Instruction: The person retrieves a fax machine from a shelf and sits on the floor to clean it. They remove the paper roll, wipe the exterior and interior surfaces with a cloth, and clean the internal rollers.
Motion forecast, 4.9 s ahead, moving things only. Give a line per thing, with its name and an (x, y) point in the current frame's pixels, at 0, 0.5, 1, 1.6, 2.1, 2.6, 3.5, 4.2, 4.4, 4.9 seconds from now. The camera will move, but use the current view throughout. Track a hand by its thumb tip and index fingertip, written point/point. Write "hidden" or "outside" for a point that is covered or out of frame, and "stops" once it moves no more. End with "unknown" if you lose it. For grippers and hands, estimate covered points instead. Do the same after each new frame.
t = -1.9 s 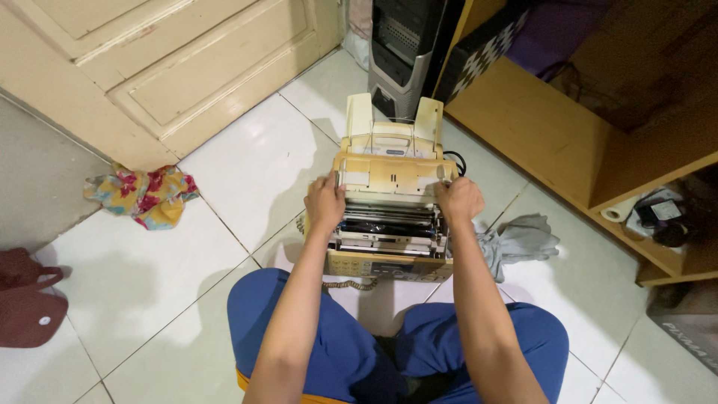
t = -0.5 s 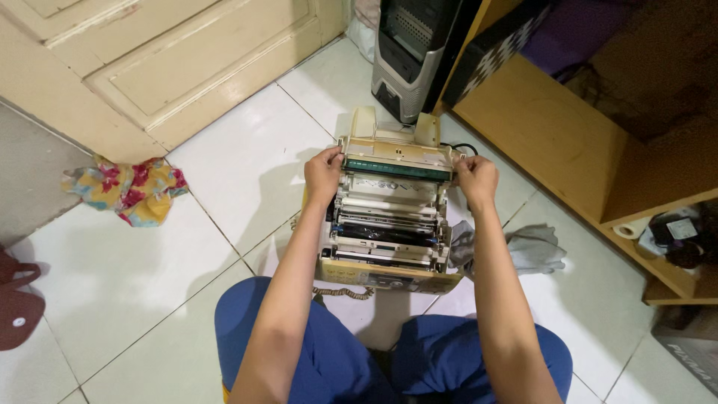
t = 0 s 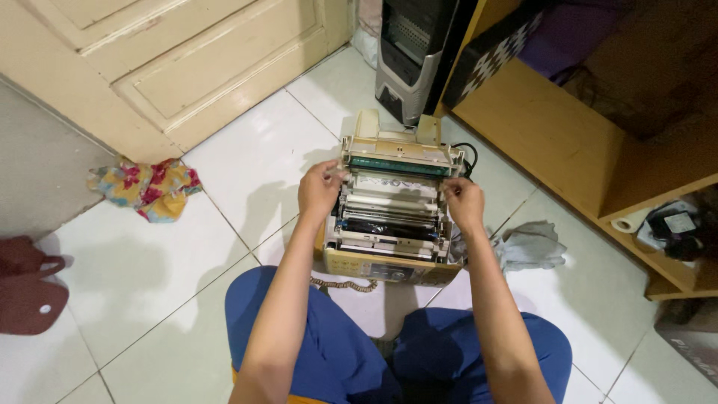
left hand: (340, 175)/(336, 164) (333, 180)/(329, 175) stops
right hand: (446, 188)/(448, 185) (414, 209)/(409, 204) (412, 199)/(412, 204) (420, 203)/(419, 208) (413, 206)/(413, 204) stops

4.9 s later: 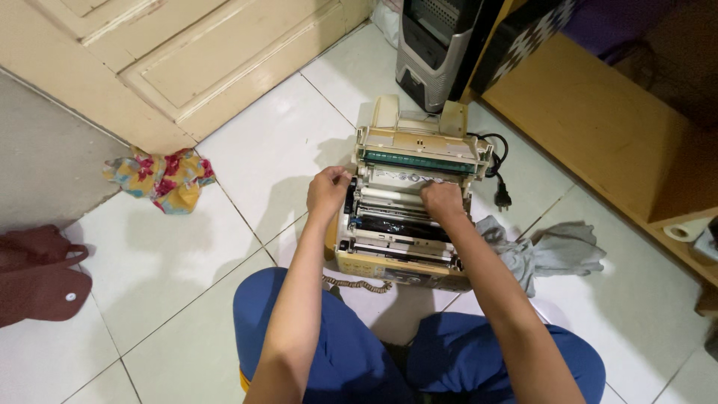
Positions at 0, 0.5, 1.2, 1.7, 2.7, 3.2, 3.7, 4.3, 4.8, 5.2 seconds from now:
grey cloth: (545, 250) (545, 250) (545, 250) (545, 250) (545, 250) (545, 250) (545, 250) (545, 250) (530, 244) (435, 196)
left hand: (348, 174)/(343, 169) (350, 177)/(343, 172) (373, 208)/(375, 203) (363, 218)/(368, 218) (369, 217)/(369, 208) (360, 206)/(366, 204) (380, 229)/(386, 218) (379, 228)/(380, 224) (380, 220)/(378, 210) (373, 211)/(375, 188)
right hand: (431, 196)/(432, 202) (431, 197)/(432, 202) (422, 232)/(420, 225) (457, 222)/(454, 218) (431, 227)/(432, 217) (432, 218)/(429, 215) (432, 229)/(421, 223) (446, 215)/(437, 203) (495, 239)/(493, 219) (427, 198)/(415, 179)

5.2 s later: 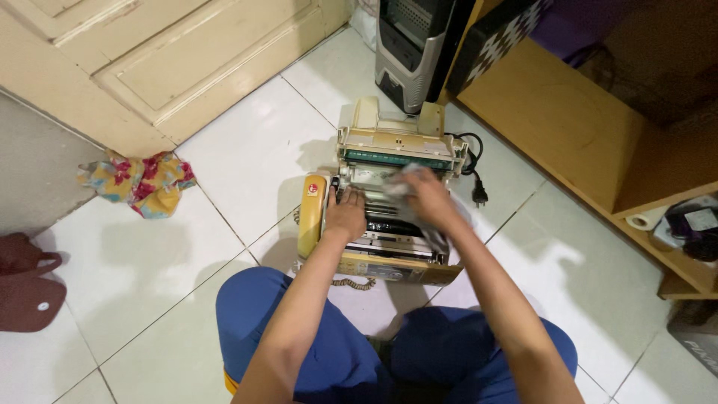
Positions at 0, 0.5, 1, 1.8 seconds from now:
grey cloth: (415, 196) (429, 194) (398, 192) (459, 222)
right hand: (408, 199)/(396, 180) (419, 200)/(402, 195) (366, 198)/(353, 190) (465, 217)/(464, 212)

